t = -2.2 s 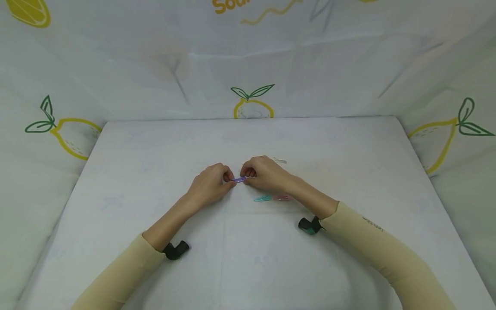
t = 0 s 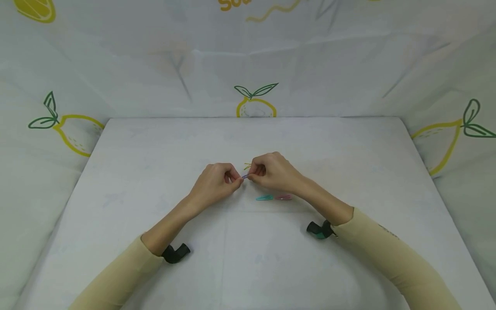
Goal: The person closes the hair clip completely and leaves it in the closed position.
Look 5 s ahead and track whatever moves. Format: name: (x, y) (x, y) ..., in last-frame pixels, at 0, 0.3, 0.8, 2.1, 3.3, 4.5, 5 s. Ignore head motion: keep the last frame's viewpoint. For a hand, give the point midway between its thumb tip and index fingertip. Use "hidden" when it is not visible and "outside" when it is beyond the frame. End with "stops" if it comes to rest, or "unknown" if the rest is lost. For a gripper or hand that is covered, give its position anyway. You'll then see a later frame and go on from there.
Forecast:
purple snap hair clip: (245, 177) (245, 177) (246, 175) (253, 178) (258, 181) (263, 187) (263, 189)
left hand: (245, 182) (247, 182) (248, 181) (251, 183) (254, 185) (258, 192) (259, 193)
right hand: (256, 179) (256, 180) (257, 177) (261, 181) (269, 185) (273, 190) (274, 191)

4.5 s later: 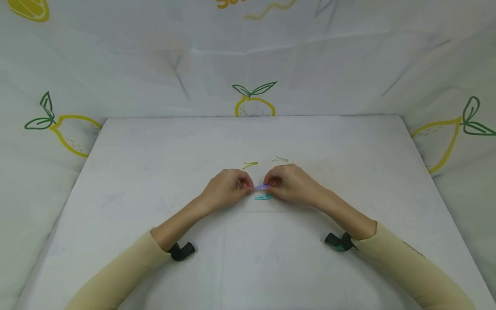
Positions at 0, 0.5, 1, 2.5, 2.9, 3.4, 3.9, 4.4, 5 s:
left hand: (257, 191) (258, 193) (258, 193) (258, 193) (255, 189) (252, 180) (247, 171) (248, 166) (250, 166)
right hand: (272, 190) (273, 191) (272, 192) (271, 188) (268, 185) (265, 175) (262, 168) stops

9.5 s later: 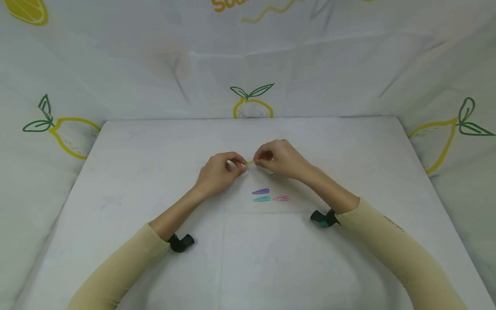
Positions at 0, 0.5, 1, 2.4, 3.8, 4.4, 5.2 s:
yellow snap hair clip: (250, 164) (252, 168) (252, 172) (262, 177) (277, 186) (278, 187) (280, 189)
left hand: (252, 168) (252, 174) (251, 176) (259, 183) (274, 190) stops
right hand: (262, 164) (265, 170) (265, 176) (273, 180) (289, 189) stops

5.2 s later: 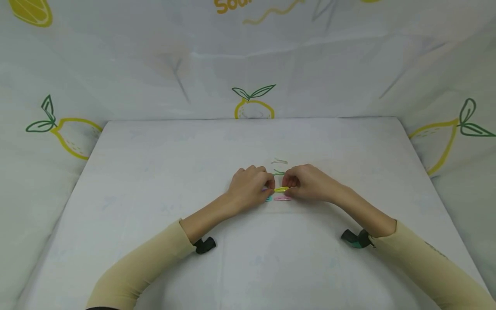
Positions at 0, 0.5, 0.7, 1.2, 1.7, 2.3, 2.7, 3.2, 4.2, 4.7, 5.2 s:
left hand: (277, 192) (277, 192) (278, 192) (279, 192) (278, 187) (277, 179) (278, 174) (281, 173) (277, 175) stops
right hand: (293, 192) (292, 191) (292, 191) (292, 189) (292, 184) (292, 178) (293, 175) (292, 177) (291, 174) stops

